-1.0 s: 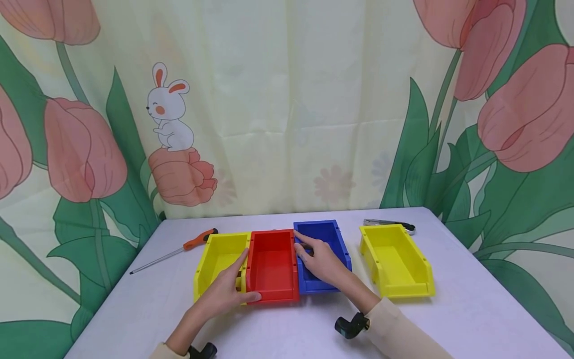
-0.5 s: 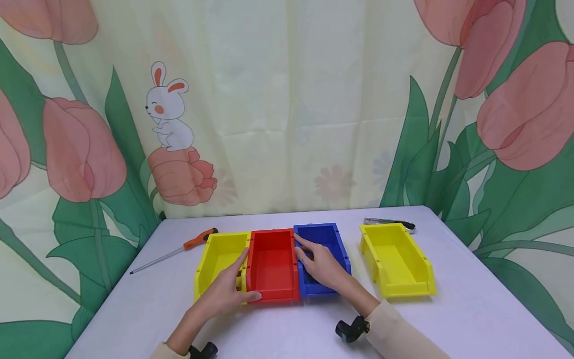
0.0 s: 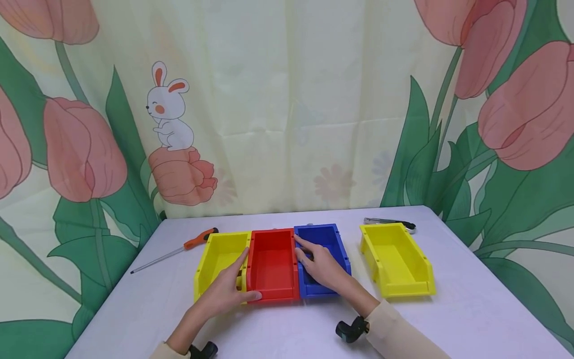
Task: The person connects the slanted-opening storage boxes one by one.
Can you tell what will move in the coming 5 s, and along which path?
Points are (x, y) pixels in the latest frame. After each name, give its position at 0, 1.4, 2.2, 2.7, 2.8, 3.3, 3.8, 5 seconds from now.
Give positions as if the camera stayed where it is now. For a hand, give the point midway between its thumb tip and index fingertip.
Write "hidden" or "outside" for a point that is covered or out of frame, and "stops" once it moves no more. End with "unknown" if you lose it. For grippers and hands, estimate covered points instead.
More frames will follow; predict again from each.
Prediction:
yellow storage box: (396, 259) (396, 259) (396, 259) (397, 259) (397, 259) (396, 258) (384, 248) (375, 243)
right hand: (297, 244) (296, 247) (402, 233) (419, 253) (418, 253) (418, 249) (406, 238) (396, 235)

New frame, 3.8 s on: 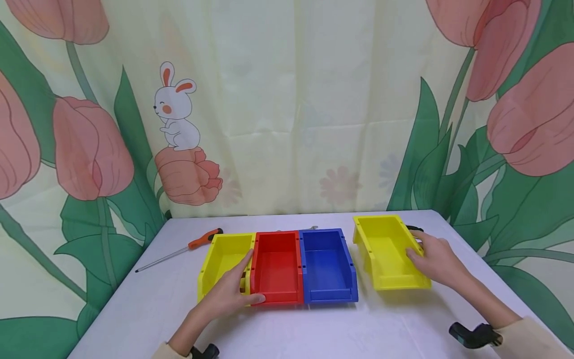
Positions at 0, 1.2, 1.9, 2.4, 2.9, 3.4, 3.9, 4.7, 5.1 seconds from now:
yellow storage box: (391, 252) (382, 248) (382, 251) (381, 252) (381, 252) (381, 252) (380, 254) (378, 259) (379, 259)
right hand: (413, 243) (404, 240) (401, 243) (390, 231) (359, 231) (353, 234) (353, 236) (350, 240) (350, 240)

